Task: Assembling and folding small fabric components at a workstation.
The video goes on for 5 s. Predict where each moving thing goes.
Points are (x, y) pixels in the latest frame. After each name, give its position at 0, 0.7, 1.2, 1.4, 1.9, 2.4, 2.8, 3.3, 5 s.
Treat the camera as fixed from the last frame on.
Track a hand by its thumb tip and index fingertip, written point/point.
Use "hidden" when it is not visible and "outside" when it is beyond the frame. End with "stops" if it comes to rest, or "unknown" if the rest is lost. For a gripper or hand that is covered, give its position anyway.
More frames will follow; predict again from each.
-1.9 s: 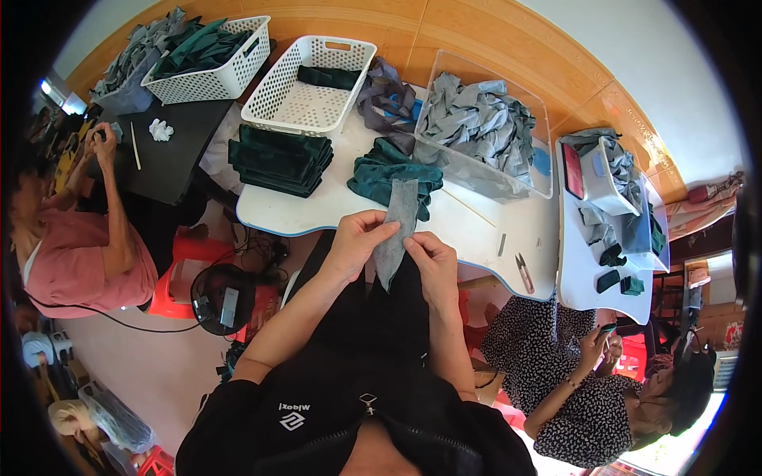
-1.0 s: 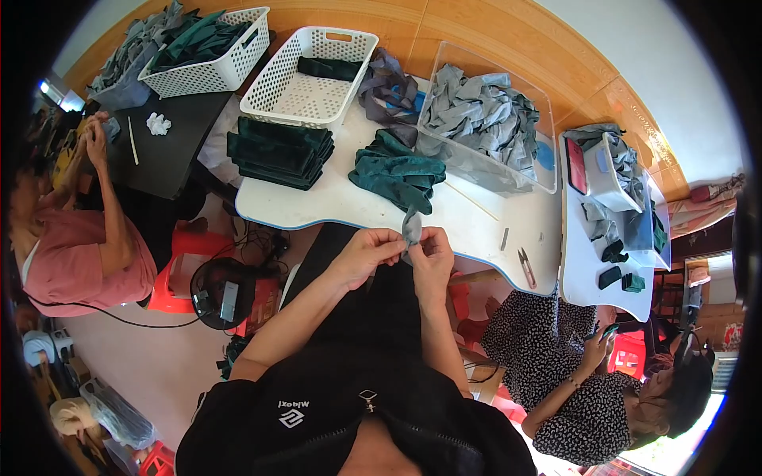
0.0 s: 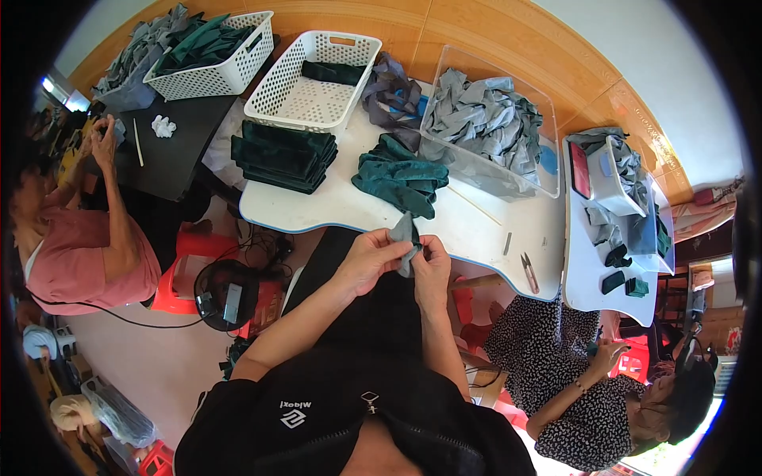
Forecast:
grey and green velvet fabric strip: (406, 240) (402, 242) (359, 311) (385, 279) (380, 243) (402, 253) (381, 241) (372, 239) (387, 257)
left hand: (403, 255)/(403, 254) (395, 252)/(388, 249) (398, 284)/(392, 280) (376, 266)/(386, 254) (357, 249)/(362, 244) (378, 271)/(383, 258) (375, 261)/(378, 259) (378, 271)/(380, 273) (383, 248)/(370, 254)
right hand: (406, 262)/(408, 255) (402, 263)/(403, 255) (359, 316)/(371, 334) (422, 287)/(410, 330) (410, 289)/(420, 251) (417, 257)/(413, 236) (382, 263)/(387, 254) (382, 268)/(379, 259) (376, 275)/(380, 271)

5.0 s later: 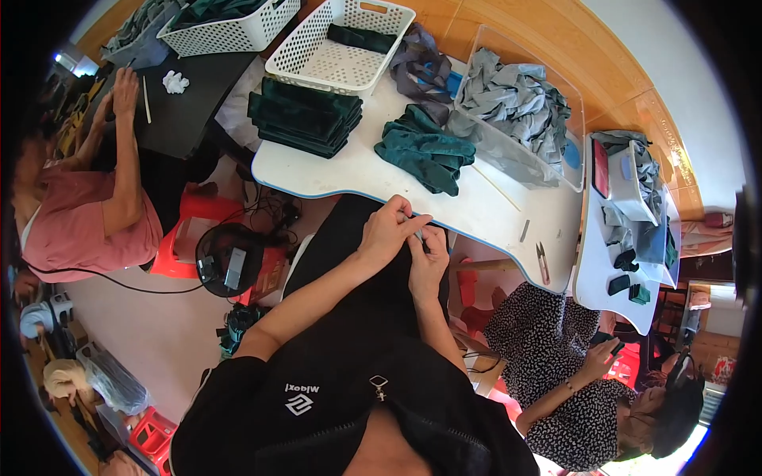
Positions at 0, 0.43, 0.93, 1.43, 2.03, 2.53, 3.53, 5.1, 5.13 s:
grey and green velvet fabric strip: (418, 232) (377, 282) (397, 259) (419, 281) (404, 305) (406, 310) (435, 160) stops
left hand: (415, 222)/(400, 227) (412, 268)/(394, 261) (397, 282)/(410, 266) (393, 291)/(399, 277) (417, 314)/(426, 307) (422, 318)/(430, 311) (467, 184)/(473, 167) (433, 226)/(427, 219) (435, 228)/(431, 219)
right hand: (404, 250)/(408, 246) (375, 295)/(380, 306) (448, 265)/(395, 273) (481, 290)/(419, 286) (469, 289)/(414, 310) (506, 328)/(452, 327) (556, 142)/(558, 125) (440, 226)/(441, 227) (438, 227)/(440, 228)

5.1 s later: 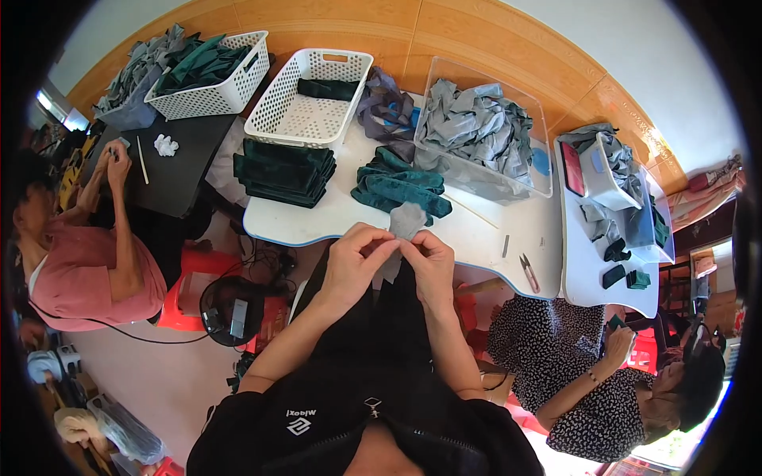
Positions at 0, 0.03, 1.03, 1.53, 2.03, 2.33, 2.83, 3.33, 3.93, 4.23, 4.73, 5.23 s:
grey and green velvet fabric strip: (401, 232) (403, 230) (399, 242) (397, 242) (403, 249) (403, 240) (388, 257) (395, 276) (390, 266) (408, 262) (411, 245) (408, 250)
left hand: (386, 254)/(382, 249) (388, 256)/(385, 250) (394, 251)/(394, 241) (404, 264)/(401, 250) (403, 263)/(404, 255) (402, 264)/(397, 264) (387, 253)/(377, 266) (389, 272)/(396, 268) (377, 279)/(381, 270) (373, 265)/(376, 255) (396, 272)/(400, 257) (394, 270)/(397, 267)
right hand: (396, 254)/(397, 255) (395, 255)/(397, 256) (406, 264)/(404, 250) (401, 266)/(401, 257) (407, 265)/(404, 251) (406, 260)/(407, 250) (384, 275)/(382, 274) (418, 288)/(411, 313) (461, 308)/(439, 274) (425, 290)/(417, 283) (442, 260)/(423, 263) (402, 271)/(409, 268)

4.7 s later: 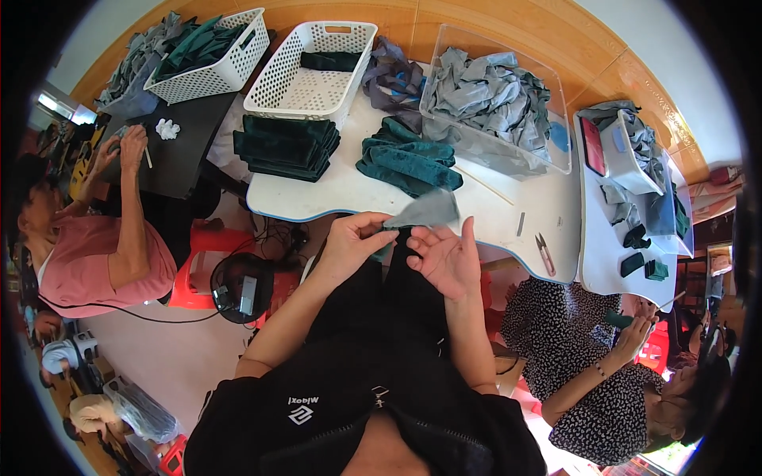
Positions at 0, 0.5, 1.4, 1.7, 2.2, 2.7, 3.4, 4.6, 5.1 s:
grey and green velvet fabric strip: (407, 220) (405, 224) (405, 233) (405, 237) (406, 237) (405, 242) (394, 249) (406, 210) (400, 136)
left hand: (389, 250)/(394, 233) (388, 247)/(393, 244) (404, 254)/(407, 246) (398, 248)/(404, 246) (405, 259)/(408, 255) (388, 233)/(386, 244) (371, 266)/(376, 244) (353, 204)/(347, 204) (377, 245)/(375, 220)
right hand: (441, 238)/(418, 241) (398, 249)/(406, 246) (407, 255)/(409, 248) (403, 255)/(404, 243) (405, 256)/(405, 244) (382, 264)/(382, 260) (427, 268)/(378, 265) (440, 237)/(435, 238) (513, 163)/(507, 159)

